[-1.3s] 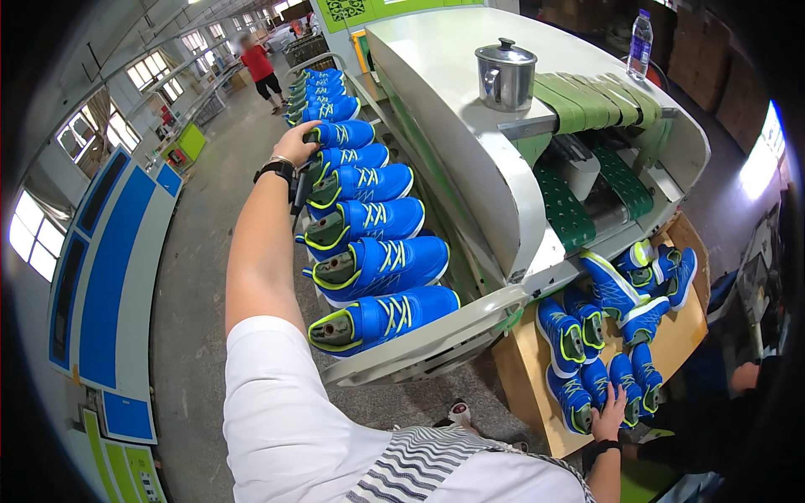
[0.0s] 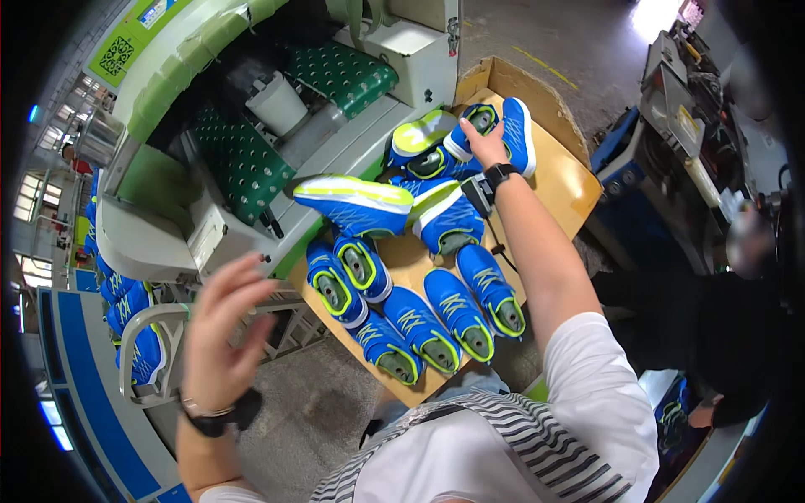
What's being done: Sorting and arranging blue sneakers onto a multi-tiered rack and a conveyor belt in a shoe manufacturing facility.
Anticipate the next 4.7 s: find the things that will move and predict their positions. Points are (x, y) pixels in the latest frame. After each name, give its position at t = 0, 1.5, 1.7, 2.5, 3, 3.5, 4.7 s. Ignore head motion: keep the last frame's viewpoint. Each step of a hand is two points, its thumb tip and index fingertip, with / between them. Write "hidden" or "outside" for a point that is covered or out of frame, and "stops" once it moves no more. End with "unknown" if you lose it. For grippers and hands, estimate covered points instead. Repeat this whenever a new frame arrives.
blue sneaker with lime trim: (472, 130) (516, 265) (516, 263) hidden hidden hidden (512, 267)
blue sneaker with lime trim: (517, 136) (378, 293) (378, 296) (521, 247) (516, 263) (317, 59) (295, 68)
blue sneaker with lime trim: hidden hidden (469, 180) (419, 264) (397, 287) (216, 156) (213, 137)
left hand: (259, 321)/(268, 286) (371, 335)/(363, 294) (368, 328)/(367, 293) (427, 265)/(380, 236) (392, 305)/(413, 246) (225, 183)/(239, 140) (370, 360)/(365, 338)
right hand: (460, 125)/(502, 123) (529, 304)/(541, 264) (530, 301)/(541, 264) (530, 296)/(550, 248) (529, 292)/(544, 260) (324, 67)/(348, 37) (498, 138)/(521, 111)

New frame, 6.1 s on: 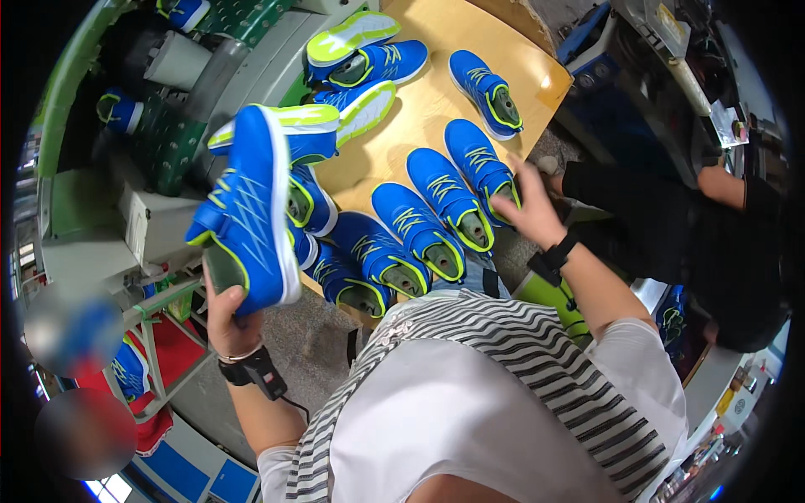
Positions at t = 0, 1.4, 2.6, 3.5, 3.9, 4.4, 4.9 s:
blue sneaker with lime trim: (482, 167) (192, 0) (192, 0) (192, 0) (192, 0) hidden hidden
blue sneaker with lime trim: (252, 207) (123, 122) (123, 122) (123, 122) (123, 122) hidden hidden
blue sneaker with lime trim: (485, 92) (485, 92) (512, 98) (247, 363) (159, 474) (155, 444) (58, 375)
blue sneaker with lime trim: (375, 64) (375, 64) (396, 75) (94, 388) (62, 363) (70, 296) (67, 309)
left hand: (230, 286)/(226, 230) (307, 249)/(299, 230) (393, 92)/(378, 60) (85, 408)/(66, 377) (70, 381)/(49, 375) (75, 321)/(52, 307) unknown
right hand: (499, 195)/(515, 152) (540, 186)/(545, 174) (491, 157)/(511, 126) (452, 192)/(425, 168) (281, 338)/(272, 281) (285, 342)/(280, 300) (118, 453)/(75, 431)

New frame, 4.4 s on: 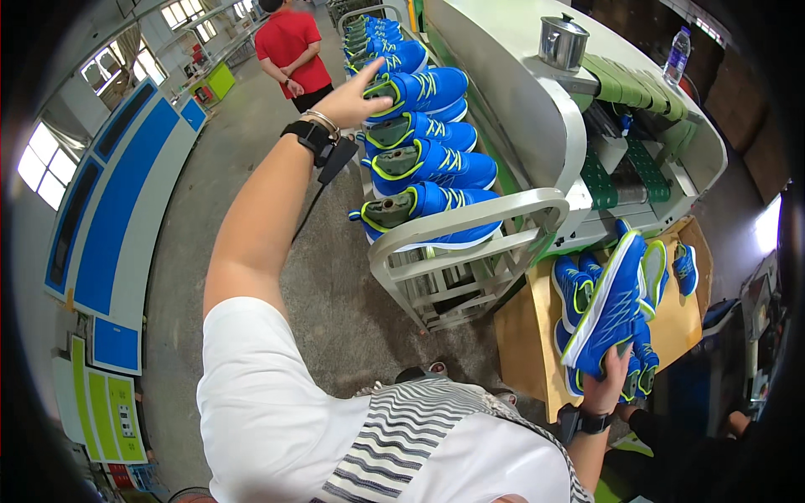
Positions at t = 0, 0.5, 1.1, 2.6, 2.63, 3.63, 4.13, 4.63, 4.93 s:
blue sneaker with lime trim: (609, 306) (486, 81) (423, 118) hidden hidden hidden hidden hidden hidden
blue sneaker with lime trim: (630, 260) (630, 260) (630, 260) (645, 257) (643, 256) (579, 151) (605, 148) stops
blue sneaker with lime trim: (644, 358) (644, 358) (644, 358) (634, 355) (633, 355) (653, 152) stops
blue sneaker with lime trim: hidden hidden hidden hidden hidden hidden (677, 313) (653, 339) (649, 344)
left hand: (392, 101)/(386, 57) (535, 138)/(508, 26) (383, 141)/(392, 96) (641, 277)/(621, 250) (641, 275)/(617, 250) (589, 149)/(558, 126) (616, 277)/(620, 249) (648, 317)/(653, 293) (619, 326)/(621, 304)
right hand: (603, 352)/(620, 328) (534, 228)/(560, 113) (601, 339)/(606, 321) (624, 382)/(643, 366) (623, 382)/(643, 366) (653, 163)/(664, 149) (669, 317)/(668, 315) (640, 371)/(659, 357) (635, 373)/(650, 361)

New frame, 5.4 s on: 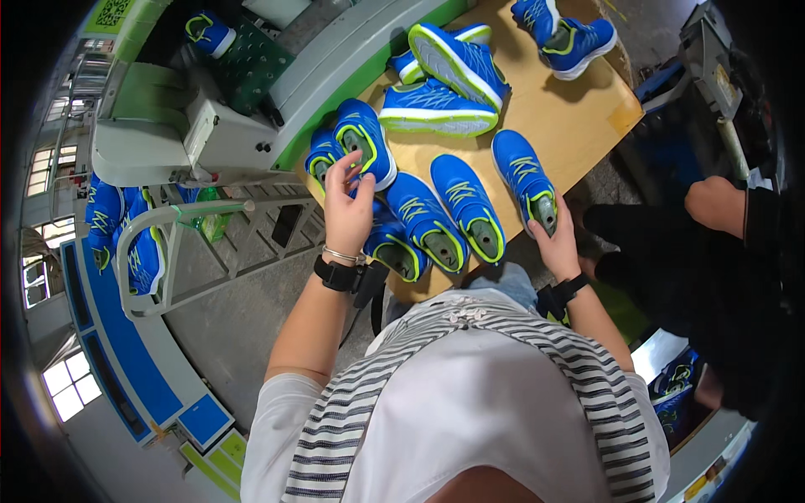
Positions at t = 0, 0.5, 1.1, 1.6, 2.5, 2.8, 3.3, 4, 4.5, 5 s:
blue sneaker with lime trim: (525, 180) (520, 180) (514, 169) outside outside stops
blue sneaker with lime trim: (436, 109) (436, 112) (430, 136) (213, 52) (212, 30) stops
blue sneaker with lime trim: (458, 65) (458, 65) (458, 65) (458, 65) (493, 122) (482, 115) (512, 186) stops
blue sneaker with lime trim: (434, 53) (434, 53) (434, 53) (434, 53) (434, 53) (434, 53) (434, 53) (434, 53) (450, 59) (478, 77)
blue sneaker with lime trim: hidden hidden hidden hidden hidden hidden (467, 100) (459, 91) (421, 116) (421, 116)
left hand: (371, 177)/(361, 154) (415, 101)/(380, 93) (410, 157)/(387, 122) (228, 62)/(193, 71) (377, 205)/(363, 176) (373, 221)/(363, 198) (383, 220)/(377, 196) (427, 102)/(414, 96) (408, 60)/(390, 60) (441, 103)/(442, 77)
right hand: (533, 223)/(556, 189) (531, 225)/(554, 193) (541, 200)/(545, 177) outside (518, 173)/(521, 136) (529, 132)/(528, 143) (522, 231)/(553, 206) (520, 226)/(542, 189) stops

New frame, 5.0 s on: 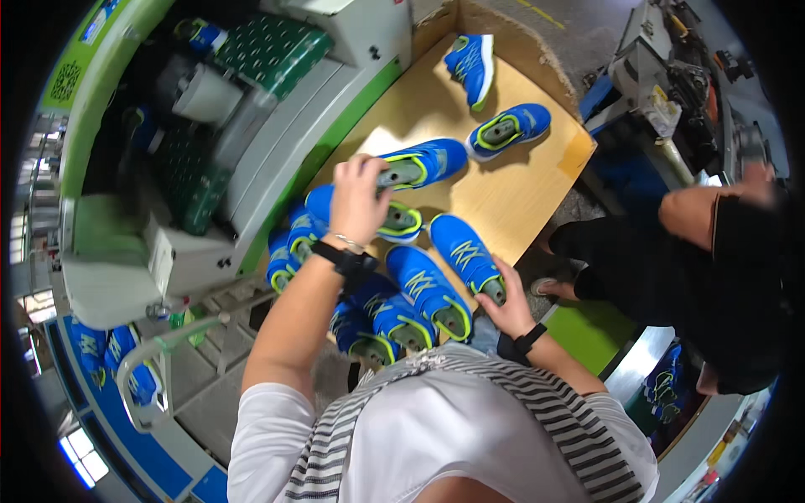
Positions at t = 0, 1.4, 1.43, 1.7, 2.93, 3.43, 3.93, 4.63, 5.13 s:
blue sneaker with lime trim: (418, 165) (388, 149) (388, 149) (402, 137) (92, 421) (106, 392) (105, 371) stops
blue sneaker with lime trim: (509, 131) (509, 131) (509, 131) (509, 131) (432, 233) (302, 357) (291, 367) (164, 393) hidden
left hand: (386, 191)/(382, 165) (372, 254)/(369, 239) (375, 240)/(372, 224) (359, 149)/(361, 112) (123, 434)/(98, 429) (124, 403)/(98, 397) (106, 386)/(94, 368) (158, 463)/(110, 457) unknown
right hand: (479, 296)/(496, 257) (484, 279)/(492, 246) (486, 275)/(492, 247) (505, 147)/(534, 143) (473, 265)/(463, 201) (326, 405)/(319, 339) (308, 420)/(297, 359) (193, 460)/(162, 419) (185, 433)/(163, 393)

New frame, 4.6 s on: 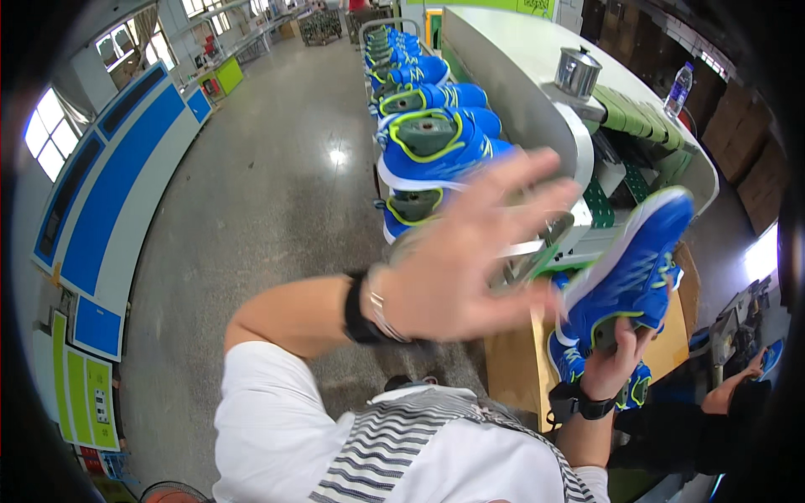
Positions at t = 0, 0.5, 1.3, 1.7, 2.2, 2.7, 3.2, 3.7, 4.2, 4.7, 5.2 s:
blue sneaker with lime trim: (636, 371) (636, 371) (636, 371) (636, 371) (634, 373) (622, 373) (633, 371) (633, 165) hidden hidden hidden
blue sneaker with lime trim: (628, 270) outside (444, 114) (444, 114) hidden hidden hidden hidden hidden hidden hidden
blue sneaker with lime trim: (650, 313) (650, 313) (650, 313) (650, 313) (650, 313) (650, 313) (650, 313) (650, 313) (653, 311) (649, 361) (647, 369)
blue sneaker with lime trim: hidden hidden hidden hidden (669, 303) (669, 303) (685, 293) (561, 152) (621, 172) stops
left hand: (537, 296)/(572, 189) (382, 58)/outside (373, 66)/(376, 58) (259, 320)/(341, 260) (577, 356)/(585, 323) (674, 316)/(672, 297) (682, 292)/(672, 280) (557, 163)/(532, 144) (619, 290)/(620, 268) (617, 333)/(617, 316) (615, 283)/(604, 271)
right hand: (629, 325)/(657, 278) (586, 308)/(592, 267) (582, 384)/(584, 373) (565, 411)/(565, 408) (638, 385)/(642, 380) (615, 398)/(632, 382) (637, 393)/(640, 385) (646, 172)/(649, 159) (641, 326)/(654, 312) (634, 381)/(646, 373) (627, 391)/(644, 375)

